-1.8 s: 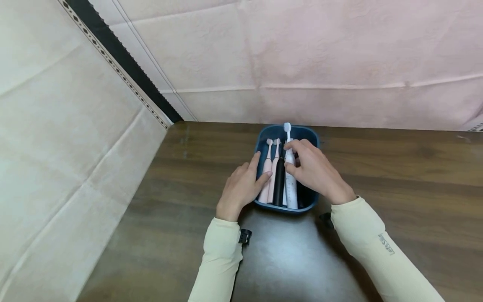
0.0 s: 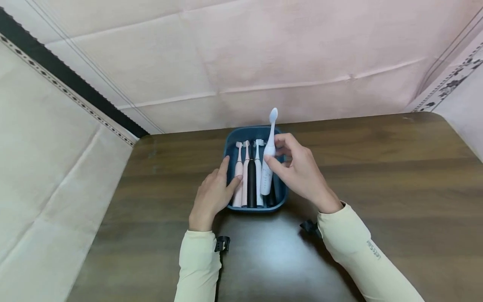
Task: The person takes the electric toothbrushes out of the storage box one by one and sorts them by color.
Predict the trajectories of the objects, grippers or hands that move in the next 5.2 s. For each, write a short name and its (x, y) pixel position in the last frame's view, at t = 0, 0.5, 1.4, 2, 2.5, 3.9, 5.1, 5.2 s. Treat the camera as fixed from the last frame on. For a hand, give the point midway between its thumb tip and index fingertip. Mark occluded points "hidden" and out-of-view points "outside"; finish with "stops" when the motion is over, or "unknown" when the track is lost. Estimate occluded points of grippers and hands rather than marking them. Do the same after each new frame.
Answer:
white electric toothbrush with oval head: (269, 154) (276, 147) (320, 126) (316, 125) (309, 127) (305, 130) stops
right hand: (267, 152) (274, 145) (318, 124) (313, 123) (306, 124) (301, 129) (299, 134) (299, 135)

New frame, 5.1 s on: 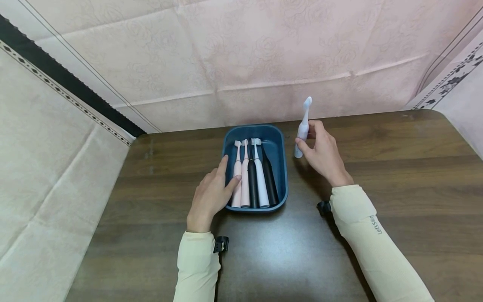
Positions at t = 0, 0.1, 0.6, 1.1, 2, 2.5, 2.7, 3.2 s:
right hand: (299, 133) (299, 133) (304, 134) (310, 140) (294, 139) (260, 134) (256, 135) (250, 148)

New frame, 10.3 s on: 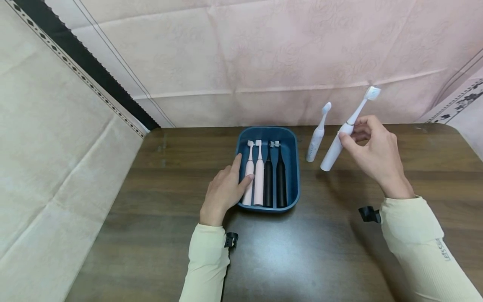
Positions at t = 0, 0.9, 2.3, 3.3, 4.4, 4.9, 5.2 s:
white electric toothbrush with metal ring: (346, 132) (344, 123) (338, 121) (334, 128) stops
right hand: (344, 130) (344, 121) (339, 119) (335, 125) (334, 128) (336, 131) (339, 137)

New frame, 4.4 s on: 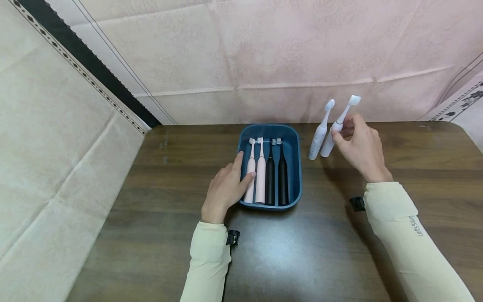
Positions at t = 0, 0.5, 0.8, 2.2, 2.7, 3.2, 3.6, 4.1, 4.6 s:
right hand: (337, 126) (338, 129) (342, 135) (314, 146) (282, 145) (259, 148) (245, 153) (246, 155) (248, 165)

